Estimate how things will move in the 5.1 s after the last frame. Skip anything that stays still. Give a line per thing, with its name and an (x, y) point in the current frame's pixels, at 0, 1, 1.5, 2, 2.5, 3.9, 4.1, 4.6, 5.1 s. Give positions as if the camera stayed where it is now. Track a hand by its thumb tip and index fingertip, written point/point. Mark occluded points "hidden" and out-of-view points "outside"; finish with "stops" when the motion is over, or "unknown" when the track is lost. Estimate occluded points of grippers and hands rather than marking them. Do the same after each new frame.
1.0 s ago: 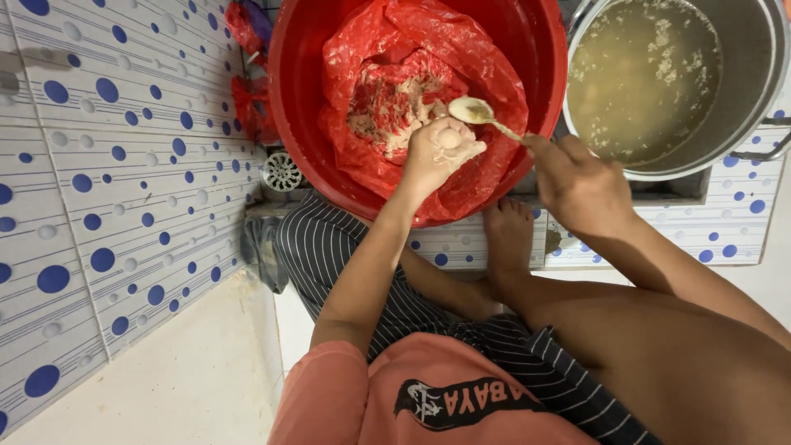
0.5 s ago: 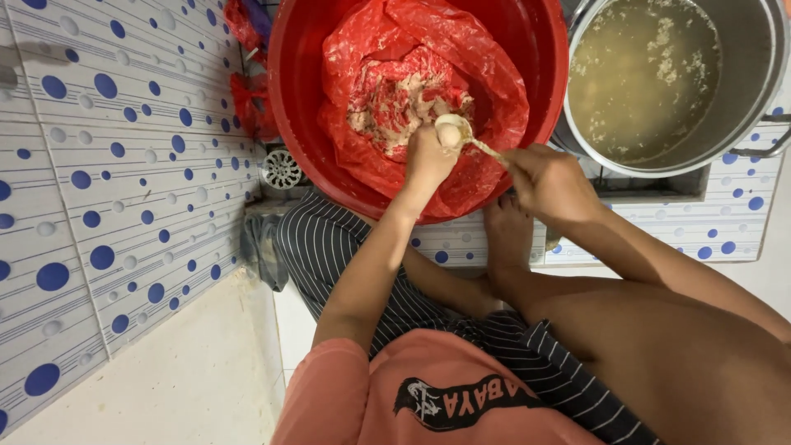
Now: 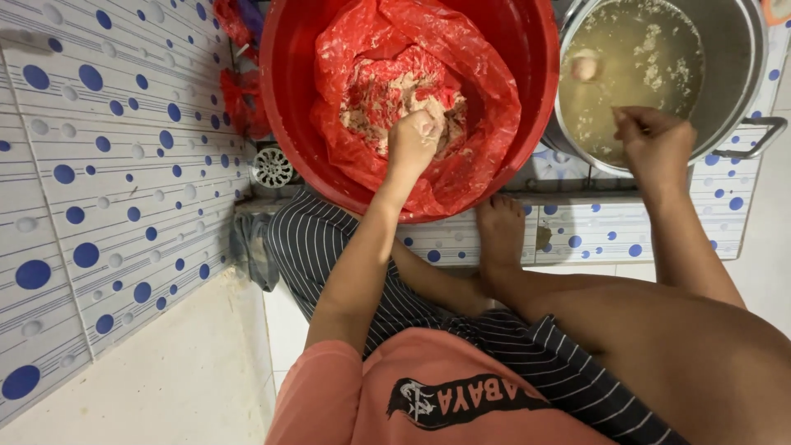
pale spoon: (602, 94) (478, 164) (451, 165) (479, 127) (510, 110) (502, 110) (494, 109) (460, 124) (530, 112)
beige meatball: hidden hidden hidden hidden hidden hidden hidden (428, 128) (512, 92)
left hand: (435, 130)/(429, 138) (478, 143)/(476, 141) (409, 99)/(430, 109) (428, 104)/(436, 110) (458, 136)/(449, 118) (434, 112)/(442, 130) (465, 129)/(451, 112) (461, 130)/(446, 138) (415, 120)/(413, 132)
right hand: (617, 111)/(616, 114) (502, 171)/(496, 165) (496, 184)/(487, 176) (520, 159)/(509, 153) (544, 137)/(537, 130) (536, 134)/(529, 128) (529, 140)/(520, 131) (506, 153)/(497, 143) (556, 142)/(554, 140)

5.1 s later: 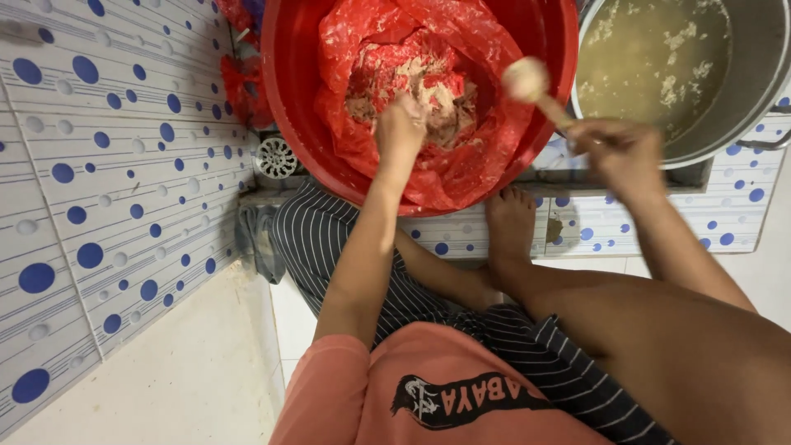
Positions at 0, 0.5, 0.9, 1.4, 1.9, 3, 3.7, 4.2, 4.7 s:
pale spoon: (544, 101) (635, 92) (649, 89) (658, 95) (656, 96) (636, 82) (628, 80) (626, 78) (627, 73)
lump of beige meatball paste: hidden hidden hidden hidden (448, 70) (393, 70) (418, 82) stops
left hand: (421, 110)/(419, 122) (412, 108)/(403, 106) (456, 108)/(458, 121) (429, 123)/(429, 128) (439, 87)/(451, 81) (433, 68)/(410, 80) (424, 76)/(428, 77) (451, 88)/(438, 83) (446, 92)/(445, 74)
right hand: (571, 134)/(569, 132) (660, 121)/(650, 109) (672, 119)/(667, 110) (679, 127)/(679, 117) (678, 128)/(678, 112) (660, 116)/(658, 111) (652, 112)/(650, 107) stops

